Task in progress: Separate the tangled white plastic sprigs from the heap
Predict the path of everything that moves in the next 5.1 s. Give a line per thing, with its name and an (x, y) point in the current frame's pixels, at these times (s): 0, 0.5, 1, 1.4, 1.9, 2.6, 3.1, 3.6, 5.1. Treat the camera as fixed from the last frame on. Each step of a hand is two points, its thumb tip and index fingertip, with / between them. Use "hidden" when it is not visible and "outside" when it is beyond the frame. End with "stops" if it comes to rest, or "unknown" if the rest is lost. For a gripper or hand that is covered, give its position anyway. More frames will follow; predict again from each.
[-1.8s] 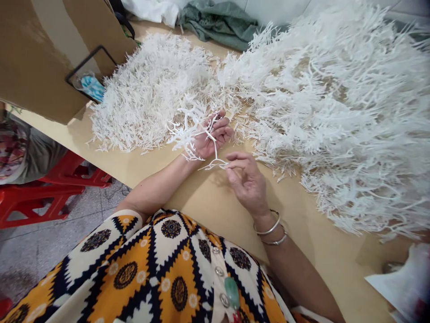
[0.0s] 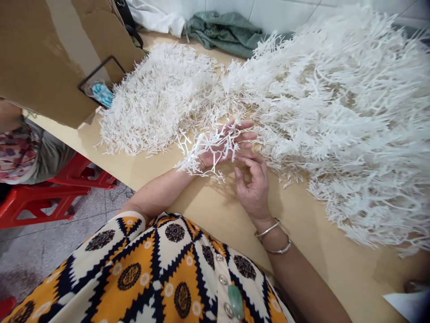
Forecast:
bare white plastic branch: (210, 151) (228, 171) (222, 172) (197, 167) (176, 194) (156, 196) (156, 196) (156, 196) hidden
left hand: (233, 123)/(248, 126) (246, 140)/(258, 136) (243, 133)/(257, 131) (239, 134)/(245, 141) (174, 204)/(199, 182) (200, 199)/(200, 198) (190, 193)/(194, 196) (241, 164)/(249, 145) (265, 148)/(262, 140)
right hand: (235, 169)/(235, 158) (235, 170)/(234, 157) (233, 170)/(227, 161) (240, 169)/(234, 162) (234, 170)/(229, 166) (255, 167)/(256, 154) (259, 166)/(256, 156) (281, 167)/(282, 154) (288, 156)/(284, 153)

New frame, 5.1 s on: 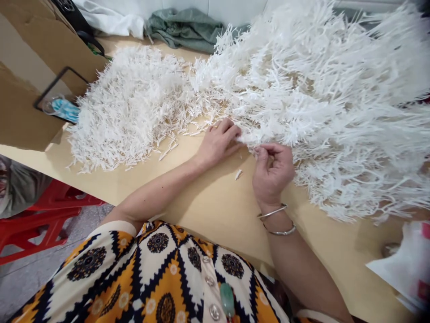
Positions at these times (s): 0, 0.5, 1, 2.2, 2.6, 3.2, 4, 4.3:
large heap of tangled white plastic sprigs: (322, 106) (323, 107) (326, 102) (371, 47) (367, 47) (361, 45) (361, 56) (357, 63)
leafy white plastic sprig: hidden hidden hidden hidden (281, 147) (291, 147) (209, 116) (228, 110)
left hand: (243, 143)/(239, 135) (233, 123)/(232, 129) (246, 151)/(239, 115) (208, 106)/(211, 112) (141, 59)/(154, 77) (281, 142)/(268, 130) (202, 60)/(202, 93) (259, 78)/(255, 91)
right hand: (263, 149)/(260, 147) (241, 155)/(254, 137) (247, 152)/(276, 122) (302, 95)/(372, 16) unknown

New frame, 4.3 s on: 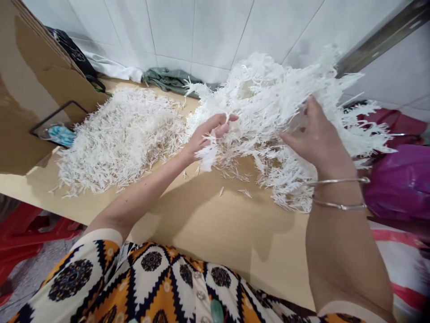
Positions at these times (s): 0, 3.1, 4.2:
large heap of tangled white plastic sprigs: (286, 117) (300, 142) (300, 142)
leafy white plastic sprig: (210, 148) (154, 106) hidden
left hand: (229, 124)/(227, 130) (216, 97)/(201, 126) (214, 74)/(213, 85)
right hand: (280, 141)/(309, 98) (169, 105)/(167, 97) (254, 24)/(234, 66)

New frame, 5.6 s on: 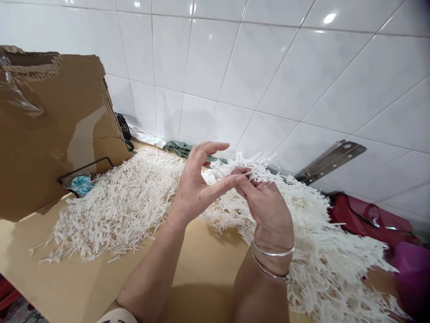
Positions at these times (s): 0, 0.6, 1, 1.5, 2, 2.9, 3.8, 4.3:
leafy white plastic sprig: (250, 168) (241, 177) (239, 179) (242, 178) (241, 182) (232, 196) (232, 188) (233, 181)
left hand: (243, 177)/(230, 149) (240, 172)/(240, 170) (246, 179)/(243, 178) (247, 181)/(241, 180) (246, 181)/(240, 184) (241, 183)/(232, 193) (241, 187)/(234, 192) (242, 180)/(237, 184)
right hand: (231, 169)/(234, 185) (226, 191)/(233, 171) (267, 177)/(270, 166) (255, 176)/(254, 174) (256, 176)/(252, 174) (253, 175)/(244, 165) (249, 165)/(245, 167) (249, 170)/(240, 162)

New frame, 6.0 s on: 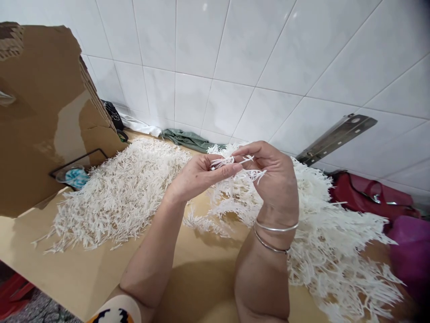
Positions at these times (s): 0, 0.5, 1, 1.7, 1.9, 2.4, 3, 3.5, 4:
leafy white plastic sprig: (234, 170) (220, 164) (222, 170) (225, 165) (222, 171) (222, 165) (217, 163) (224, 163) (224, 163)
left hand: (252, 171)/(231, 179) (229, 155)/(205, 167) (238, 161)/(232, 170) (244, 163)/(235, 170) (249, 171)/(238, 178) (243, 161)/(224, 171) (232, 156)/(217, 166) (237, 158)/(235, 166) (238, 158)/(231, 168)
right hand: (235, 157)/(233, 155) (228, 155)/(223, 149) (224, 151)/(218, 145) (239, 151)/(250, 148) (248, 143)/(257, 142) (235, 153)/(233, 148) (228, 147)/(223, 150) (240, 141)/(231, 138) (231, 147)/(239, 152)

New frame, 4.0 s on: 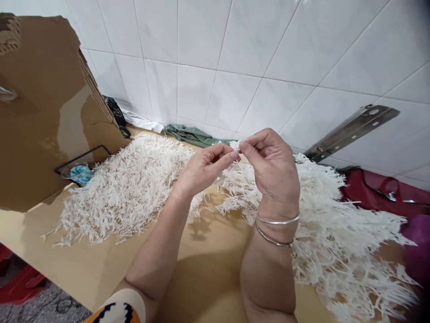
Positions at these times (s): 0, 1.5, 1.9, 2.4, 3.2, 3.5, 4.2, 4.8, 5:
leafy white plastic sprig: (228, 159) (231, 153) (236, 155) (233, 149) (228, 152) (229, 150) (223, 152) (229, 149) (226, 147)
left hand: (243, 153)/(235, 164) (238, 150)/(234, 159) (240, 152)/(240, 164) (239, 149)/(235, 163) (240, 150)/(232, 153) (238, 149)/(235, 153) (231, 148)/(222, 155) (244, 146)/(234, 157) (236, 143)/(230, 154)
right hand: (236, 142)/(244, 147) (250, 142)/(253, 139) (254, 140)/(249, 137) (243, 144)/(239, 133) (237, 147)/(246, 145) (241, 147)/(245, 142) (237, 143)/(237, 144) (254, 139)/(252, 138) (244, 137)/(236, 132)

